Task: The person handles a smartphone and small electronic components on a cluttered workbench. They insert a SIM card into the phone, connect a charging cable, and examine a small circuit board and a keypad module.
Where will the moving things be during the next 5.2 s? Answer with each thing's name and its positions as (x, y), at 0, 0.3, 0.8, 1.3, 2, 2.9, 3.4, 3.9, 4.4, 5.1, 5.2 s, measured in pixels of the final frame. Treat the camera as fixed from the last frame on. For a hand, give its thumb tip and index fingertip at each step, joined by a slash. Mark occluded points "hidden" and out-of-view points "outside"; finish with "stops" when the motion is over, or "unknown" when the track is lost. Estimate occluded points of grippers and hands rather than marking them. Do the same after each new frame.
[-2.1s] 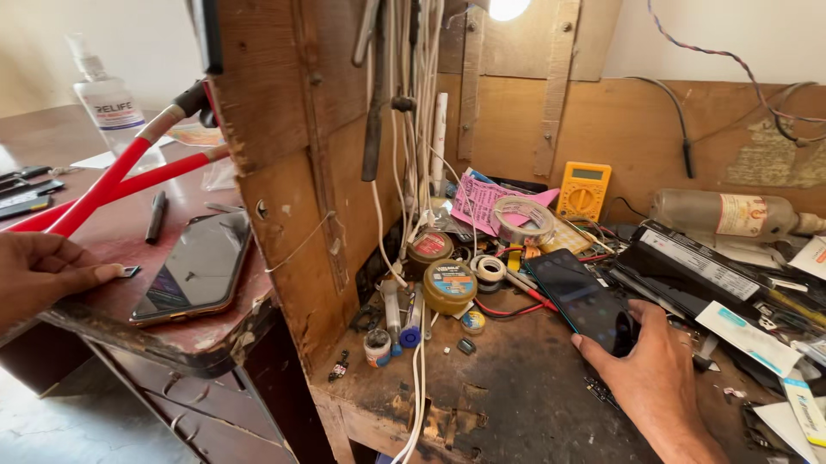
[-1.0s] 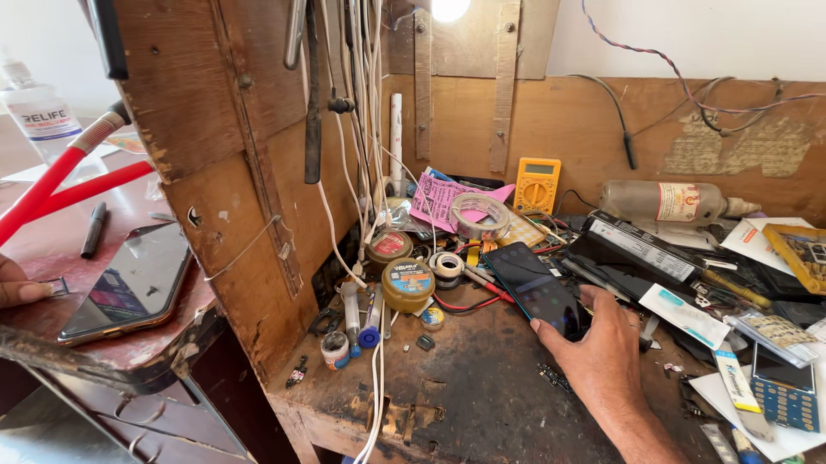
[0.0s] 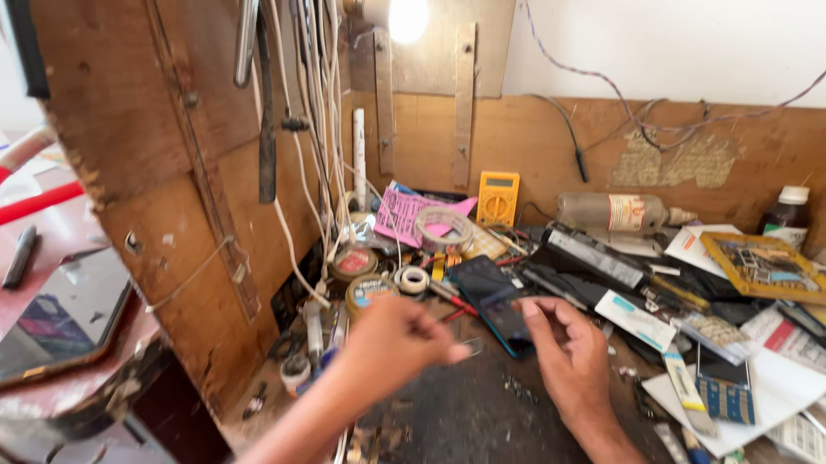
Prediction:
SIM card tray: (470, 348) (512, 319) (504, 321) (505, 321) (506, 314) (510, 315) (545, 311) (551, 308) (539, 308) (527, 307) (526, 306)
small white SIM card: hidden hidden hidden (496, 319) (495, 309) (499, 313) (537, 356) (516, 331) (494, 307) (509, 301) (511, 301)
left hand: (461, 355)/(435, 355) (506, 320)/(495, 322) (501, 314)/(494, 313) (493, 317)/(493, 313) (497, 307)/(494, 311) (495, 314)/(492, 296) (506, 321)/(502, 316) (540, 362)/(533, 346) (494, 304)/(490, 306) (506, 299)/(504, 300) (509, 301)/(505, 299)
right hand: (528, 307)/(518, 306) (521, 309)/(511, 306) (515, 315)/(510, 313) (518, 313)/(515, 310) (519, 310)/(514, 306) (523, 309)/(519, 304) (558, 299)/(555, 296) (565, 300)/(563, 297) (552, 300)/(550, 296) (542, 303)/(539, 299) (542, 302)/(538, 298)

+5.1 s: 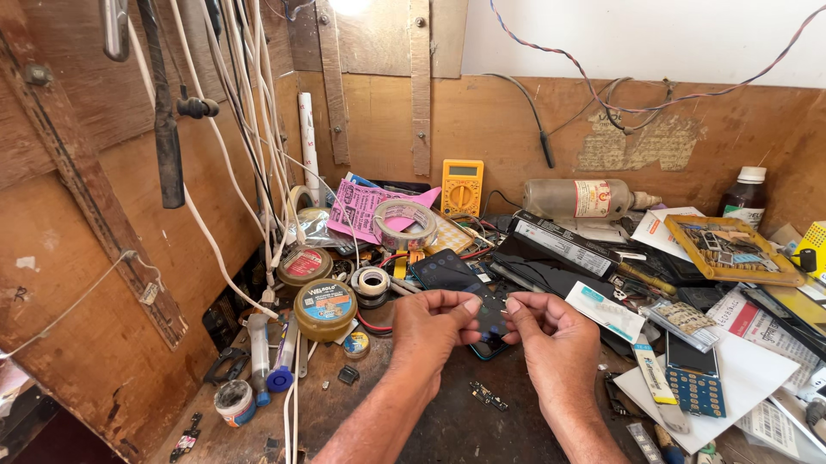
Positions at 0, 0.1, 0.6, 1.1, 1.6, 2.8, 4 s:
blue smartphone: (463, 290) (463, 290) (463, 290) (463, 290) (463, 290) (471, 303) (457, 272)
SIM card tray: (498, 308) (497, 307) (495, 308) (492, 309) (491, 308) (529, 295) (526, 287)
small white SIM card: (479, 303) (481, 303) (485, 304) (483, 306) (483, 303) (523, 291) (521, 284)
left hand: (476, 302)/(474, 302) (479, 304)/(475, 301) (482, 307)/(479, 301) (479, 307)/(479, 301) (481, 301)/(479, 303) (438, 339)/(500, 295) (449, 244)/(459, 249)
right hand: (513, 303)/(509, 299) (513, 302)/(509, 298) (509, 305)/(504, 301) (506, 307)/(501, 303) (504, 307)/(500, 303) (550, 297)/(548, 295) (548, 293)/(546, 289)

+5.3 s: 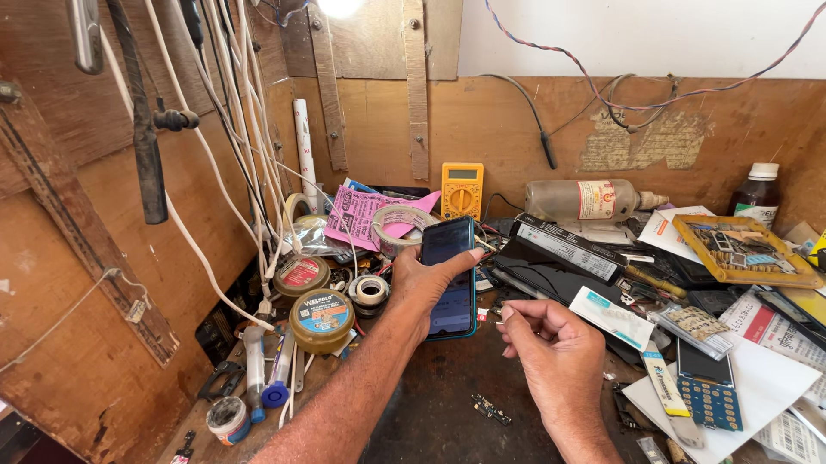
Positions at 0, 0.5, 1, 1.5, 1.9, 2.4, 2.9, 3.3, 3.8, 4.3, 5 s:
blue smartphone: (449, 278) (450, 281) (456, 282) (446, 272) (449, 272) (453, 271) (457, 274) (469, 276) (509, 304) (499, 323) (478, 290)
left hand: (478, 255)/(458, 247) (481, 261)/(455, 247) (489, 264)/(453, 246) (472, 244)/(429, 241) (473, 244)/(434, 243) (477, 243)/(440, 237) (435, 228)/(444, 233) (402, 242)/(441, 238) (422, 251)/(461, 274) (482, 349)/(472, 310) (493, 305)/(491, 286)
right hand: (508, 311)/(505, 307) (501, 316)/(500, 311) (493, 318)/(491, 313) (489, 321)/(494, 299) (480, 328)/(488, 300) (488, 327)/(491, 307) (513, 301)/(493, 308) (537, 289)/(510, 309) (600, 280)/(558, 299) (588, 279)/(536, 289) (582, 284)/(541, 296)

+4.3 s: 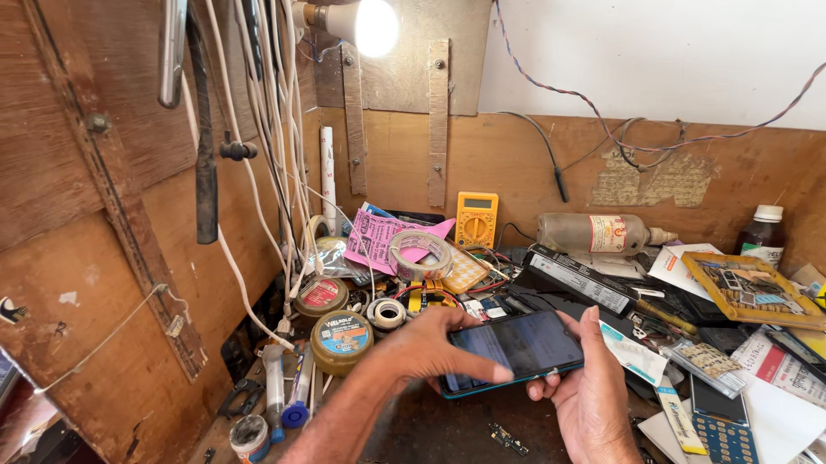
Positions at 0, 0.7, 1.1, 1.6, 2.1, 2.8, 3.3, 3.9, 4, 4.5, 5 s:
blue smartphone: (511, 352) (491, 318) (481, 318) (483, 324) (490, 326) (495, 326) stops
small scrap of tape: hidden (509, 289) (484, 287) (485, 292) (493, 295) (504, 303) (506, 302) stops
small scrap of tape: hidden (511, 280) (488, 279) (492, 282) (500, 285) stops
left hand: (496, 378)/(483, 338) (506, 333)/(503, 314) (484, 327)/(497, 312) (487, 330)/(506, 315) (497, 334)/(510, 316) (502, 334)/(511, 316) stops
right hand: (600, 312)/(547, 319) (593, 316)/(551, 326) (548, 324)/(535, 329) (505, 302)/(498, 305) (513, 304)/(502, 315) (518, 297)/(512, 314) (525, 294)/(522, 310) (518, 296)/(516, 310) (518, 296)/(516, 310) stops

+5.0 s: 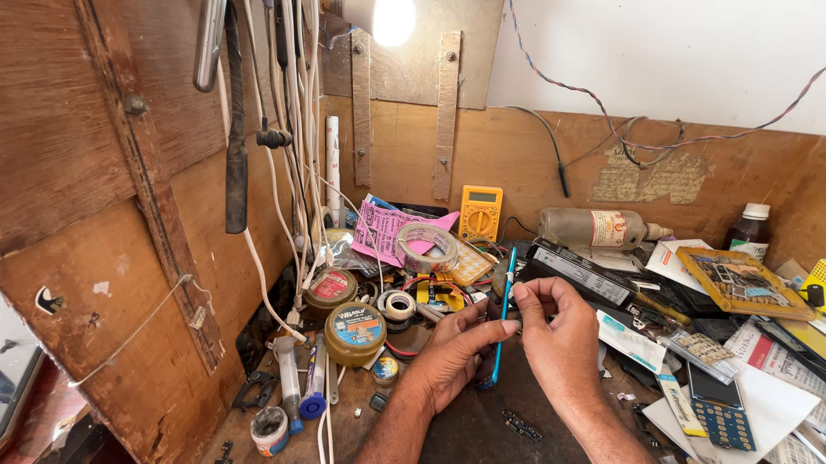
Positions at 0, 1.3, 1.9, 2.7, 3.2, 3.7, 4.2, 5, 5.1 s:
small scrap of tape: (516, 289) (216, 331) (211, 312) (202, 315) stops
left hand: (510, 327)/(507, 305) (506, 321)/(505, 306) (506, 322)/(511, 309) (503, 322)/(512, 305) (499, 321)/(507, 306) (491, 319)/(506, 312) (503, 330)/(510, 303) stops
right hand: (519, 288)/(519, 296) (258, 330)/(261, 334) (256, 315)/(255, 326) (238, 318)/(239, 324) (355, 320)/(356, 317) (537, 300)/(535, 298) (523, 286)/(518, 286) (532, 284)/(525, 288) (534, 286)/(529, 286)

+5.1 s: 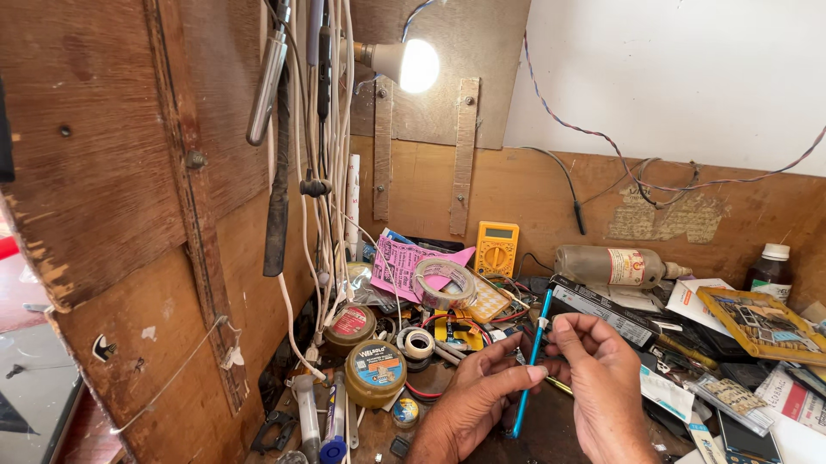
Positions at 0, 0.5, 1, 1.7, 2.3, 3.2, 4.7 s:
small scrap of tape: (545, 322) (543, 322) (549, 322) (564, 296) (301, 368) (260, 370) (252, 358)
right hand: (560, 324)/(555, 324) (556, 325)/(546, 326) (558, 323)/(550, 329) (580, 304)/(571, 313) (328, 368)/(328, 373) (276, 373)/(275, 381) (262, 359)/(260, 370)

